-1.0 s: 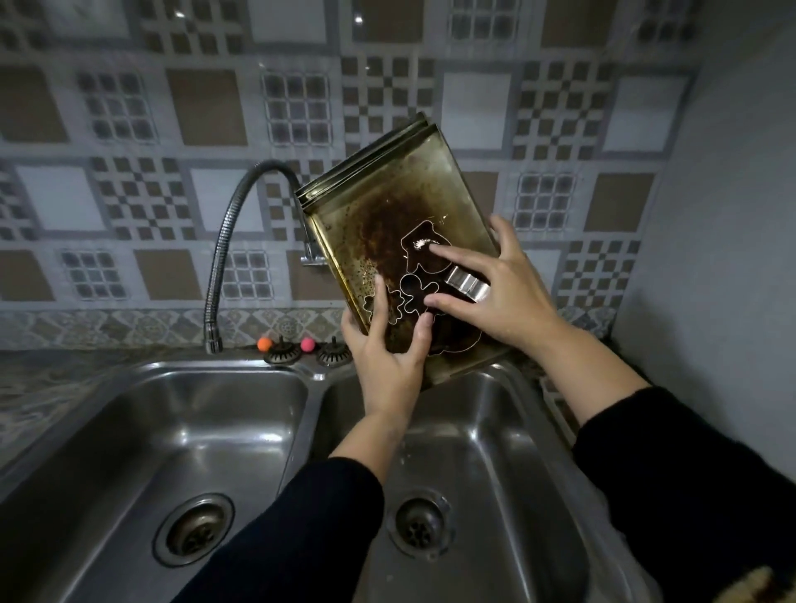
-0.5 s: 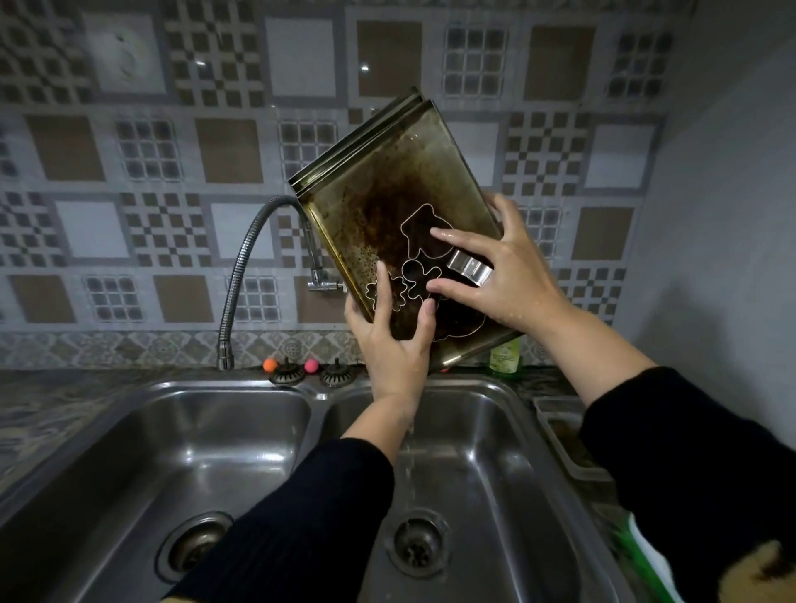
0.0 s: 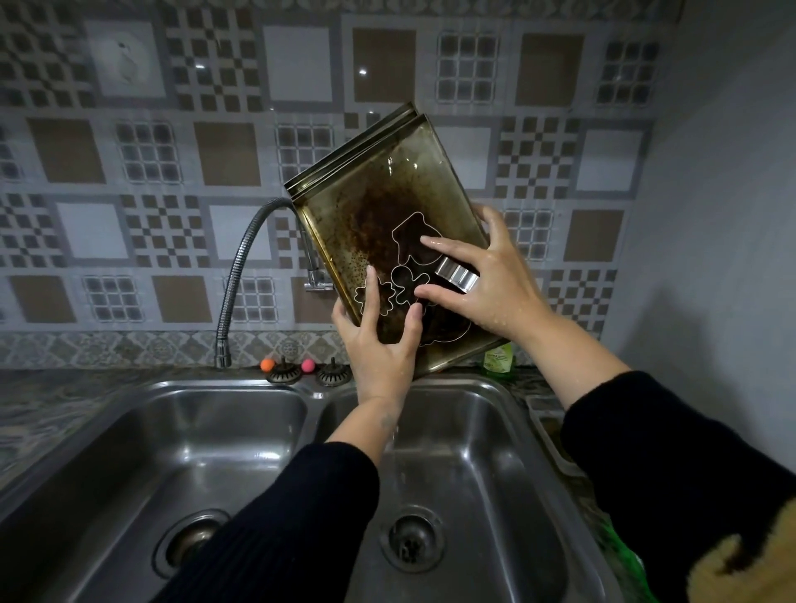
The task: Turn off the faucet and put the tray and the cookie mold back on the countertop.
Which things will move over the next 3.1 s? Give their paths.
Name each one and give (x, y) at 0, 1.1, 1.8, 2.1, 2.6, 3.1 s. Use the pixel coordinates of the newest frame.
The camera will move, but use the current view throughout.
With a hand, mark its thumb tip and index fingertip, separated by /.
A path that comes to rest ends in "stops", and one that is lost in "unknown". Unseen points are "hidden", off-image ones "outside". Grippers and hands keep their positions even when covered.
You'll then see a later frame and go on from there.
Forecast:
stained metal baking tray: (398, 239) (250, 550) outside outside outside (21, 397)
bunch of metal cookie molds: (418, 281) (251, 554) outside outside outside (24, 397)
left hand: (426, 301)/(376, 263) (228, 560)/(237, 498) outside outside outside (5, 382)/(20, 381)
right hand: (416, 291)/(425, 236) (239, 543)/(292, 510) outside outside outside (8, 379)/(53, 381)

